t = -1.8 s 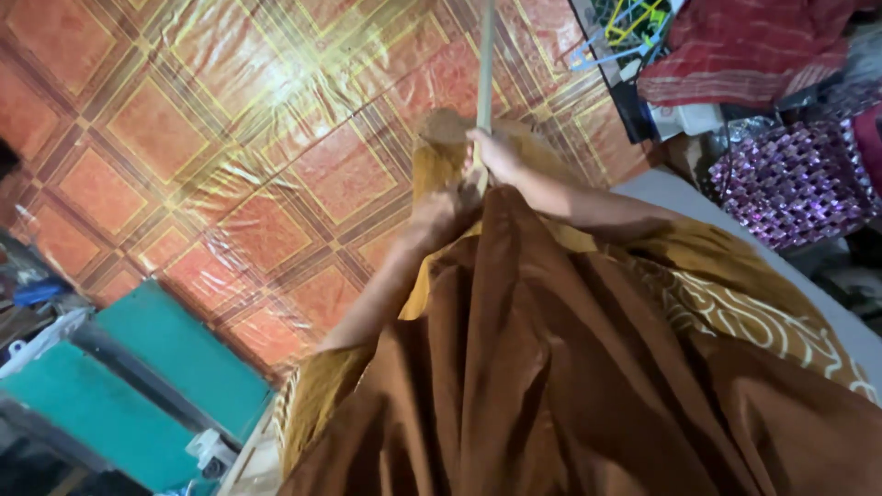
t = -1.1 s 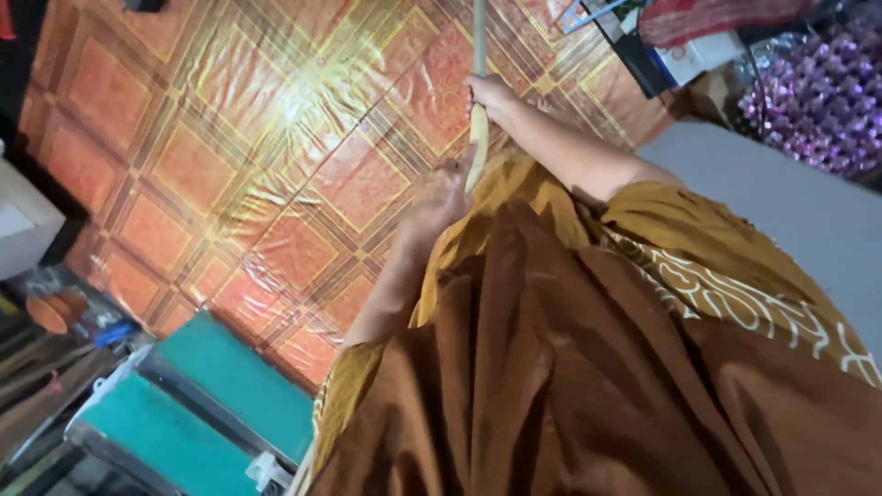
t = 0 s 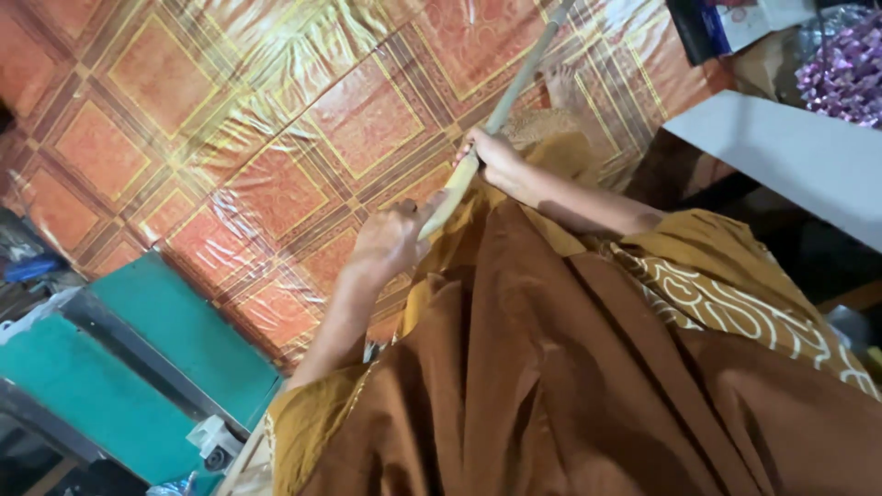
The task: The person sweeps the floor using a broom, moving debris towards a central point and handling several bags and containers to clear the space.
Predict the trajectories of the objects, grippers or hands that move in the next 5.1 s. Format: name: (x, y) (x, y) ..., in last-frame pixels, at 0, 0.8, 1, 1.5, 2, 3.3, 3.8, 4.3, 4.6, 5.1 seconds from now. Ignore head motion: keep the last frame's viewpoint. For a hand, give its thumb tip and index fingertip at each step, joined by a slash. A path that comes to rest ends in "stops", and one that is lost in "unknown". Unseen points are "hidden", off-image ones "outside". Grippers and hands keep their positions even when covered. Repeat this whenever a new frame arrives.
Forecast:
long-handled broom with pale handle: (504, 107) (464, 1) outside outside outside outside outside outside outside outside
left hand: (422, 243)/(443, 191) (502, 170)/(483, 126) (484, 112)/(476, 60) (532, 99)/(506, 51) (493, 0)/outside (464, 27)/outside (513, 113)/(470, 76) (472, 68)/(430, 28) (486, 101)/(426, 67) (414, 57)/(368, 26)
right hand: (466, 135)/(468, 140) (458, 97)/(465, 102) (450, 44)/(461, 42) (493, 57)/(497, 23) outside outside (457, 75)/(460, 42) (427, 39)/(428, 5) (411, 49)/outside (359, 24)/(360, 4)

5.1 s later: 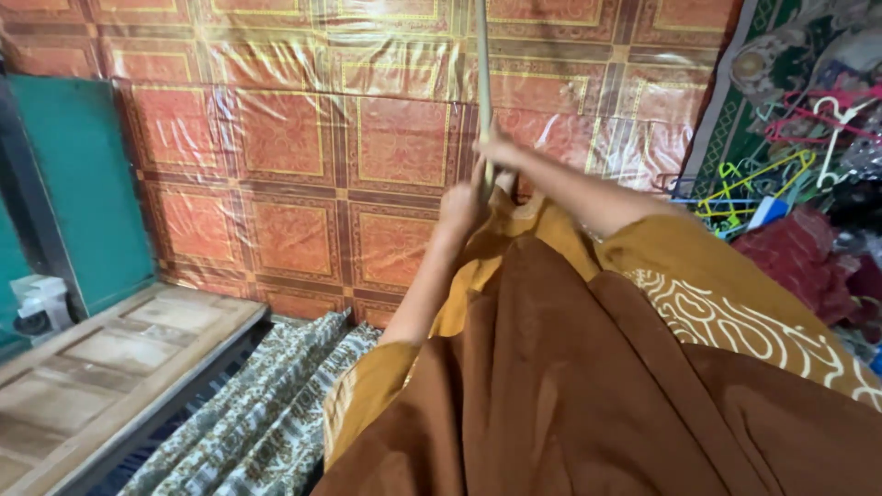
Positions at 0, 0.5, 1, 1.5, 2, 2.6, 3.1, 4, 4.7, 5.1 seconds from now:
long-handled broom with pale handle: (484, 85) (474, 103) (486, 209) (480, 169) (449, 132) (374, 139) (359, 81) outside outside outside
left hand: (490, 199)/(476, 153) (483, 225)/(475, 184) (524, 333)/(504, 308) (528, 296)/(513, 265) (500, 253)/(474, 219) (404, 266)/(395, 237) (392, 207)/(382, 180) (307, 39)/outside outside outside
right hand: (469, 139)/(481, 122) (458, 173)/(472, 151) (498, 291)/(508, 295) (494, 237)/(491, 236) (463, 206)/(469, 204) (406, 232)/(411, 232) (393, 178)/(400, 179) (301, 11)/outside outside outside

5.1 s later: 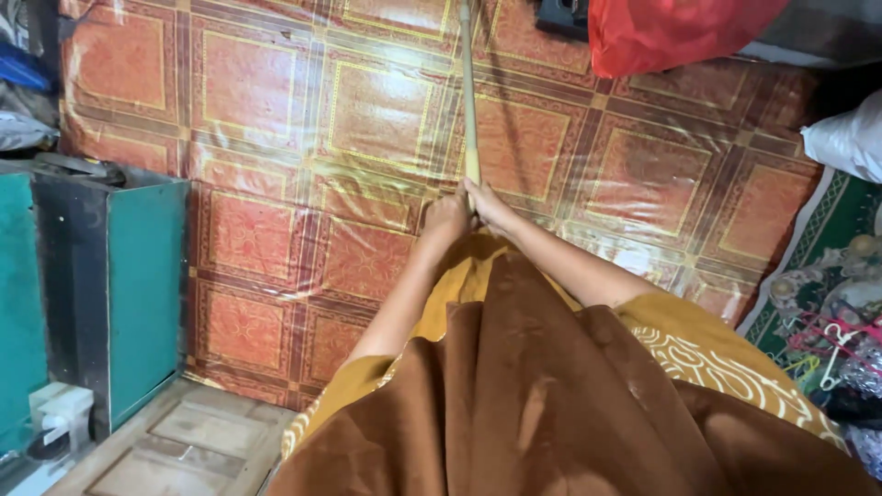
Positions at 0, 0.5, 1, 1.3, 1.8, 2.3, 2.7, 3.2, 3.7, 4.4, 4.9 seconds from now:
long-handled broom with pale handle: (469, 96) (473, 61) (450, 154) (458, 124) (421, 179) (400, 117) (385, 45) outside outside outside outside
left hand: (478, 219)/(461, 181) (484, 121)/(471, 89) (466, 281)/(444, 241) (470, 194)/(452, 154) (428, 318)/(418, 279) (417, 225)/(399, 183) (401, 137)/(388, 101) (378, 47)/(357, 13) (358, 17)/outside outside (349, 57)/(332, 24)
right hand: (465, 172)/(460, 185) (470, 82)/(458, 90) (448, 239)/(447, 255) (445, 146)/(449, 153) (422, 274)/(422, 289) (391, 175)/(397, 188) (380, 81)/(376, 94) (359, 12)/(356, 30) outside outside (337, 16)/(347, 23)

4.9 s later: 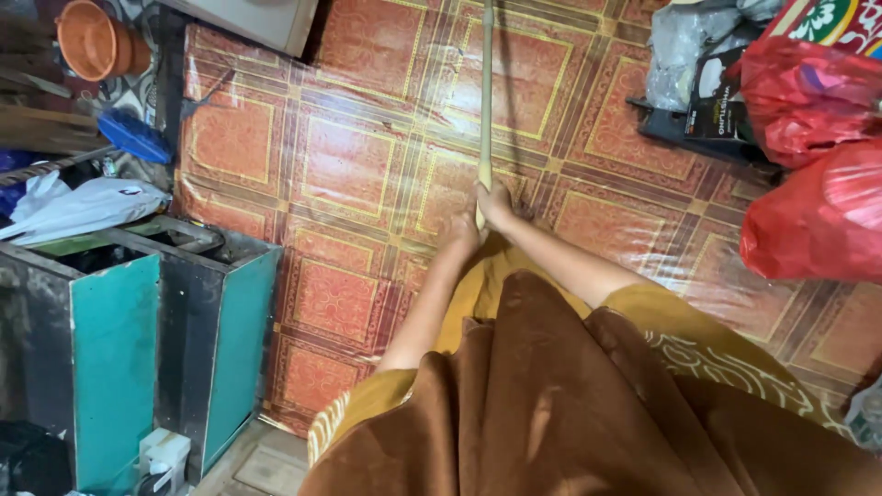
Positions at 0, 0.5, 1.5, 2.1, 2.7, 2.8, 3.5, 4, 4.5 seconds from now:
long-handled broom with pale handle: (487, 107) (479, 95) (416, 174) (413, 177) (397, 188) (397, 196) (431, 271) (399, 255) (368, 248)
left hand: (488, 224)/(472, 189) (484, 173)/(467, 133) (457, 301)/(430, 263) (452, 263)/(422, 232) (443, 262)/(415, 239) (443, 273)/(416, 248) (498, 374)/(464, 345) (460, 356)/(427, 331) (419, 349)/(388, 323)
right hand: (475, 177)/(480, 178) (464, 129)/(480, 122) (432, 258)/(444, 244) (424, 228)/(433, 215) (416, 230)/(422, 228) (416, 240)/(423, 231) (466, 329)/(469, 317) (436, 308)/(446, 311) (403, 300)/(408, 304)

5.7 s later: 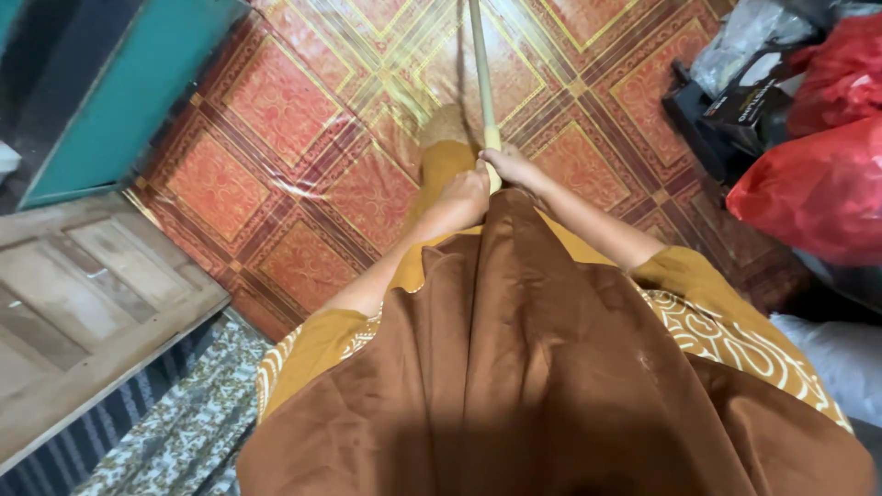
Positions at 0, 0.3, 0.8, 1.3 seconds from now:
long-handled broom with pale handle: (485, 88) (487, 73) (473, 49) (434, 37)
left hand: (481, 187)/(481, 167) (493, 163)/(477, 122) (428, 170)/(437, 135) (343, 141)/(348, 114)
right hand: (482, 153)/(482, 162) (472, 103)/(472, 112) (442, 92)/(446, 106) (375, 81)/(385, 85)

